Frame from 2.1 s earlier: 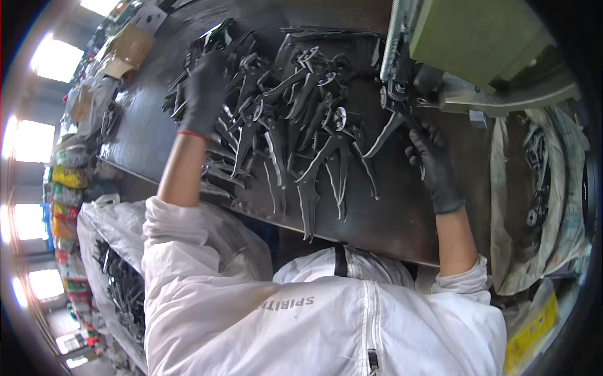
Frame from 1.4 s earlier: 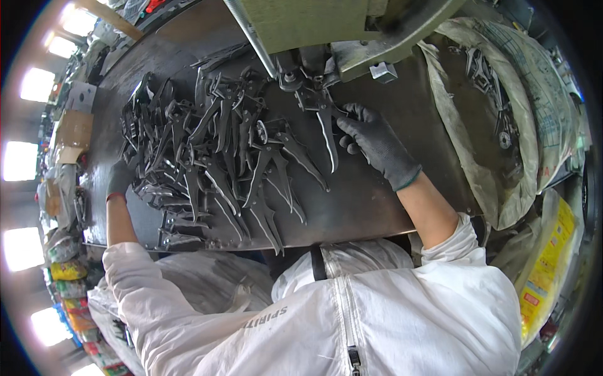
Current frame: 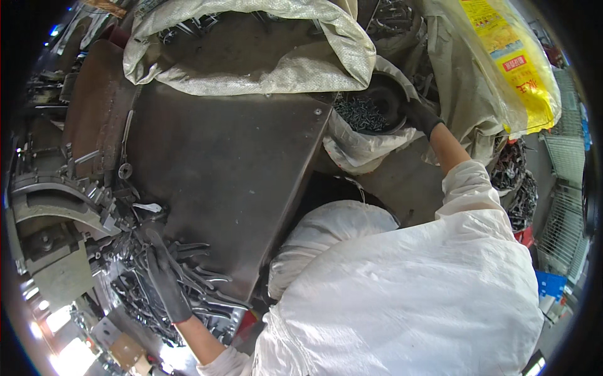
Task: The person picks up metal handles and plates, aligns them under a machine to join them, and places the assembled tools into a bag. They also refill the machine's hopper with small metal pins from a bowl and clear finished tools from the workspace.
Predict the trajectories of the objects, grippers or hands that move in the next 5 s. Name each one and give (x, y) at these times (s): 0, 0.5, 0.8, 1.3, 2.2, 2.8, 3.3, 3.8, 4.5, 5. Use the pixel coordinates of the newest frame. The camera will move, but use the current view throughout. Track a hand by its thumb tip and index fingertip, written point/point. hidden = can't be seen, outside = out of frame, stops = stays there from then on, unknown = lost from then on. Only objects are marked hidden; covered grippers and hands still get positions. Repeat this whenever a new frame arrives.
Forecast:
round steel bowl: (377, 103) (436, 46) hidden hidden hidden (389, 92) (376, 103) (357, 118) stops
curved metal handle: (154, 240) (153, 237) (148, 246) (143, 248) (139, 247) (140, 246) (142, 244) (143, 243) (138, 248) (141, 236)
metal plier body with jaw plate: hidden hidden hidden hidden hidden hidden hidden hidden (226, 20) (142, 192)
left hand: (160, 248)/(151, 242) (157, 246)/(156, 241) (149, 253)/(154, 247) (146, 254)/(153, 247) (150, 258)/(143, 247) (166, 256)/(150, 246) (151, 254)/(154, 244) (148, 253)/(148, 244) (141, 256)/(145, 245) (143, 244)/(150, 234)
right hand: (399, 103)/(395, 108) (458, 76)/(452, 72) unknown

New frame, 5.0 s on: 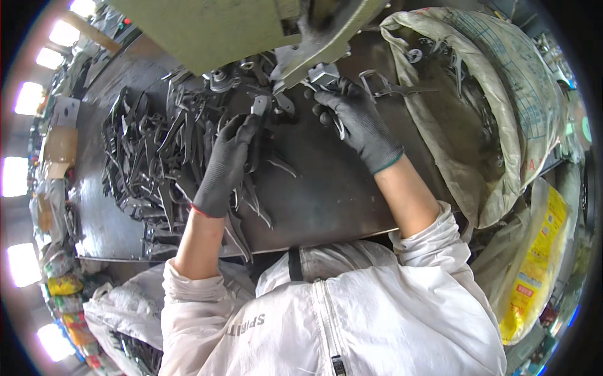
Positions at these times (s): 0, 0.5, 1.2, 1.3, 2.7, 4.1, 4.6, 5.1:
curved metal handle: (257, 111) (260, 116) (272, 134) (248, 140) hidden hidden hidden hidden
metal plier body with jaw plate: (320, 96) (279, 104) (285, 104) (262, 106) hidden hidden hidden hidden
curved metal handle: hidden hidden hidden hidden (262, 124) (278, 131) (292, 143) hidden
metal plier body with jaw plate: (388, 88) (388, 88) (388, 88) (388, 88) (359, 85) (277, 109) (283, 110) hidden
left hand: (252, 119)/(263, 120) (256, 118)/(265, 116) (125, 142)/(115, 130) (127, 157)/(120, 151) (265, 139)/(261, 136) (120, 145)/(120, 138) (113, 196)/(114, 186) (210, 150)/(212, 123)
right hand: (316, 95)/(312, 85) (284, 110)/(282, 104) (297, 111)/(297, 108) (291, 110)/(292, 107) (366, 98)/(355, 81) (292, 115)/(291, 109) (298, 124)/(295, 120) (276, 124)/(274, 112)

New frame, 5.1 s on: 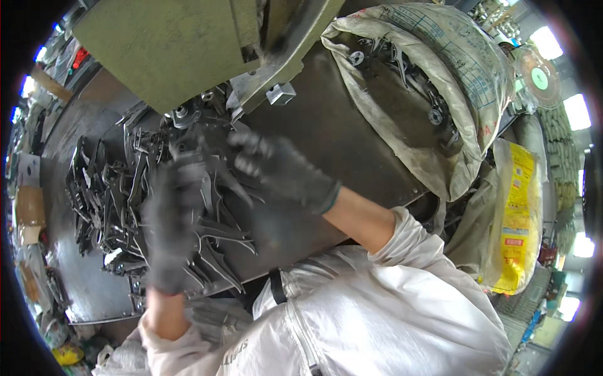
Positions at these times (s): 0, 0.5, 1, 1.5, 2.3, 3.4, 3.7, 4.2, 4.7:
curved metal handle: (188, 174) (170, 202) (225, 142) (229, 161) (248, 177) hidden hidden hidden hidden
metal plier body with jaw plate: hidden (384, 59) (246, 132) (244, 137) (248, 147) hidden hidden hidden hidden
bunch of assembled pliers: hidden hidden hidden hidden (200, 207) (172, 203) (171, 190) (105, 294) hidden
left hand: (185, 192)/(180, 164) (214, 160)/(213, 159) (224, 146)/(234, 147) (210, 163)/(208, 156) (160, 226)/(151, 217) (171, 232)/(163, 224) (176, 213)/(159, 192) (150, 340)/(123, 326) outside
right hand: (240, 153)/(235, 142) (397, 61)/(397, 46) (253, 135)/(248, 134) (252, 145)/(247, 143) (253, 151)/(250, 147) (188, 194)/(187, 188) (186, 198)/(180, 195) (123, 298)/(108, 281) (150, 313)/(139, 284)

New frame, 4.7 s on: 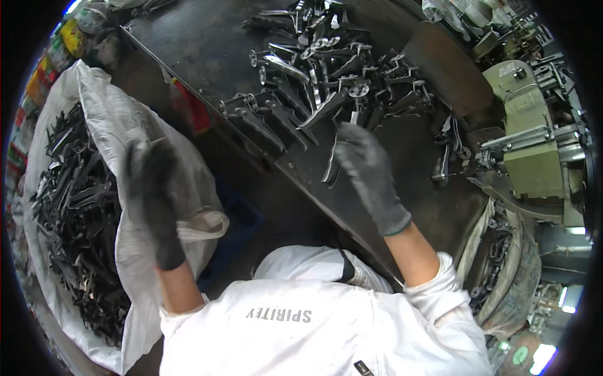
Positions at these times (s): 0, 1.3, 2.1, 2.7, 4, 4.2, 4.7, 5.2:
large bunch of assembled pliers: (316, 94) (367, 74) (363, 65) (367, 62) (398, 64) (417, 57) (442, 29) (38, 222)
metal plier piece: hidden hidden hidden hidden (365, 164) (378, 159) (369, 158) (369, 158)
left hand: (160, 173)/(157, 156) (294, 53)/(291, 47) (322, 63)/(321, 52) (354, 70)/(350, 61) (383, 94)/(391, 82) (401, 75)/(417, 68) (443, 35)/outside (47, 204)/(41, 188)
right hand: (336, 148)/(345, 124) (402, 123)/(426, 121) (415, 84)/(415, 82) (390, 73)/(394, 58) (416, 94)/(418, 75) (444, 76)/(437, 61) (497, 42)/(477, 17) (222, 44)/(138, 18)

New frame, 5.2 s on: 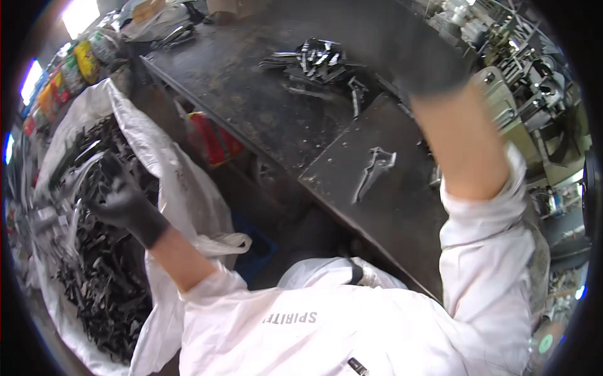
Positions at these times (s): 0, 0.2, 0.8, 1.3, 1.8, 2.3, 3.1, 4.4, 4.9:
metal plier piece: (373, 171) (367, 173) (389, 176) hidden hidden hidden hidden hidden hidden
pile of metal handles: (313, 61) (313, 61) (313, 61) (313, 61) (313, 61) (333, 69) (325, 81) (356, 114) (371, 111)
metal plier piece: (357, 94) (357, 94) (357, 94) (357, 94) (357, 94) (357, 94) (357, 94) (357, 94) (365, 153)
left hand: (84, 185)/(78, 171) (136, 183)/(130, 173) (165, 168)/(158, 164) (280, 111)/(280, 104) (308, 66)/(307, 52) (344, 45)/(333, 33) (375, 81)/(367, 75) (360, 75)/(363, 64) (391, 144)/(391, 134)
right hand: (300, 71)/(264, 45) (382, 185)/(358, 172) (391, 190)/(374, 177) (202, 54)/(200, 31) (442, 221)/(445, 212) (427, 195)/(429, 186) (424, 189)/(425, 180) stops

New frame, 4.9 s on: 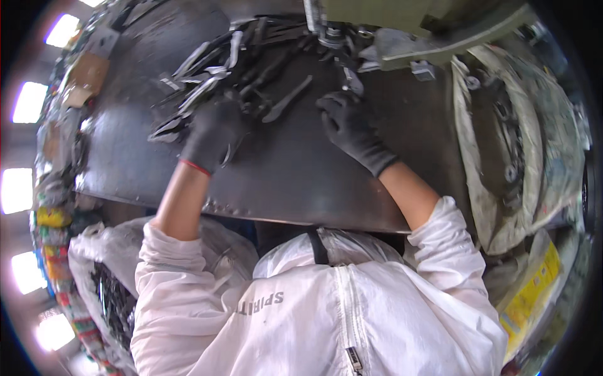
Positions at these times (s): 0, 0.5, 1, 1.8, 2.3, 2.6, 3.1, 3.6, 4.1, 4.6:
curved metal handle: (287, 100) (287, 100) (301, 91) (283, 108) (351, 87) (348, 87) (340, 106) (360, 122) (313, 179) (313, 179)
metal plier body with jaw plate: hidden hidden hidden (445, 96) (383, 87) (365, 84) (363, 88) (368, 99) (346, 155) (346, 155)
metal plier body with jaw plate: hidden hidden hidden hidden (460, 112) (460, 112) (460, 112) (460, 112) (460, 112) (377, 86)
curved metal handle: hidden hidden hidden hidden hidden hidden (265, 80) (265, 105) (351, 108) (347, 88)
right hand: (331, 115)/(326, 106) (335, 114)/(331, 104) (399, 128)/(399, 114) (466, 103)/(462, 95) (389, 89)/(381, 84) (368, 93)/(364, 89) (368, 99)/(364, 95) (375, 107)/(369, 104) (408, 113)/(414, 111) (392, 100)/(385, 89)

